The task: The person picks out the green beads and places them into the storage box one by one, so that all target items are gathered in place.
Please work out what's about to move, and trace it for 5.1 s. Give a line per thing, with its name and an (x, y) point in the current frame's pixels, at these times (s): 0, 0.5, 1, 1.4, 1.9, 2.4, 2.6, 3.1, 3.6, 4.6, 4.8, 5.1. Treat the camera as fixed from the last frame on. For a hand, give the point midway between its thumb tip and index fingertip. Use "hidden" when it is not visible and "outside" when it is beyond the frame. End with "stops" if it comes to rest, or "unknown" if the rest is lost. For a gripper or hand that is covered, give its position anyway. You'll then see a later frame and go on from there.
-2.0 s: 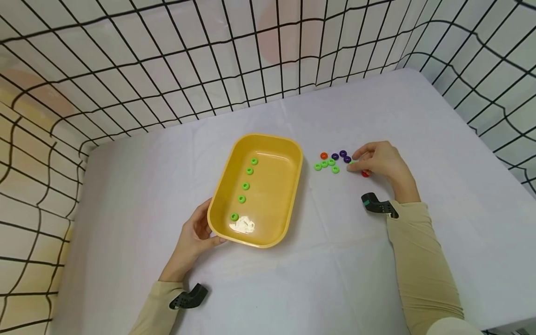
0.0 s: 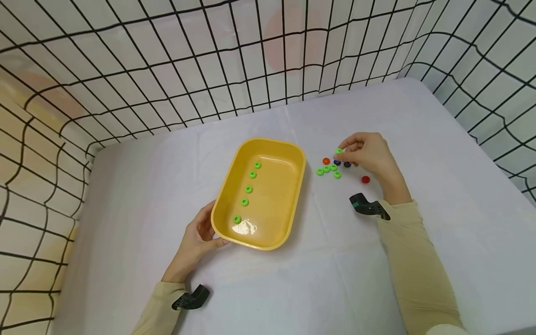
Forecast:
green ring bead: (339, 151) (270, 147) hidden hidden hidden (270, 167) stops
right hand: (340, 152) (275, 152) (266, 164) (275, 161) (277, 162) (294, 145) (322, 152) (342, 173) stops

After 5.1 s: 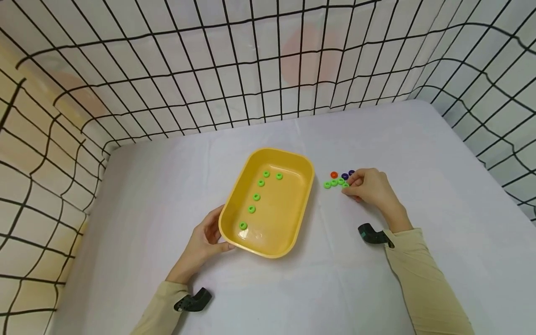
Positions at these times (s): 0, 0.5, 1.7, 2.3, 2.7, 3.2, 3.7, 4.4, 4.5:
green ring bead: (345, 184) (334, 170) hidden hidden (271, 185) stops
right hand: (350, 188) (336, 171) (279, 182) (277, 185) (280, 164) (334, 172) (330, 184) stops

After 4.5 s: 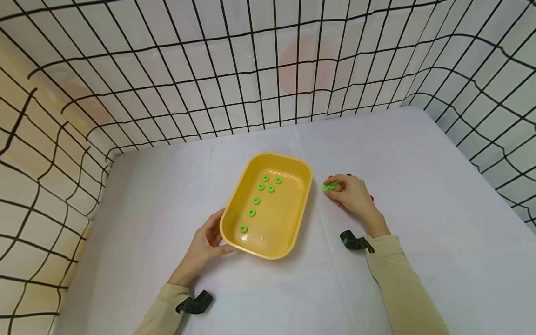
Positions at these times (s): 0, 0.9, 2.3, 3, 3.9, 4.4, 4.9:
green ring bead: (325, 188) (325, 187) hidden hidden (261, 198) stops
right hand: (328, 189) (327, 189) (265, 185) (269, 197) (307, 164) (332, 179) (331, 186)

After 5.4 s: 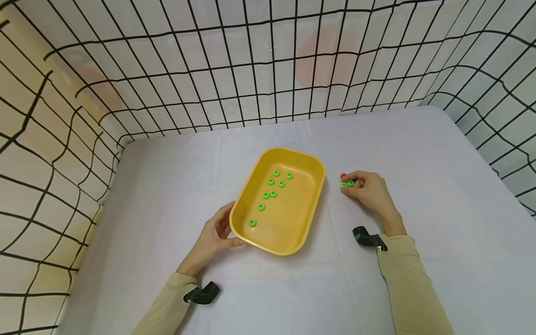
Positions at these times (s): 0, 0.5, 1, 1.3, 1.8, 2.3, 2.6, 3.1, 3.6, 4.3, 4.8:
green ring bead: (343, 184) (343, 184) (335, 165) (297, 151) hidden hidden hidden (267, 187) stops
right hand: (345, 186) (345, 185) (336, 165) (299, 153) (269, 182) (269, 186) (269, 187) (267, 180) (287, 167) (343, 176) (355, 184)

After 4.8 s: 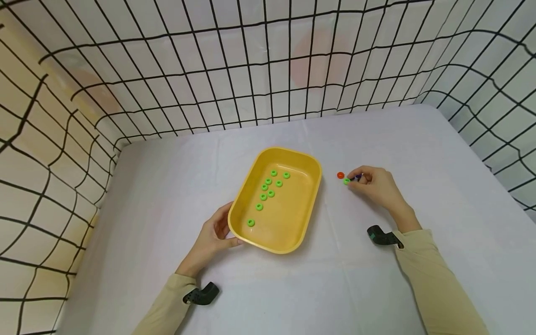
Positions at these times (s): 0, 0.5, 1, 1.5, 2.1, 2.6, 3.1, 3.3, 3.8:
green ring bead: (347, 181) (346, 181) (345, 181) (345, 181) (312, 155) hidden hidden hidden (259, 195)
right hand: (351, 182) (348, 182) (348, 183) (348, 183) (313, 158) (260, 189) stops

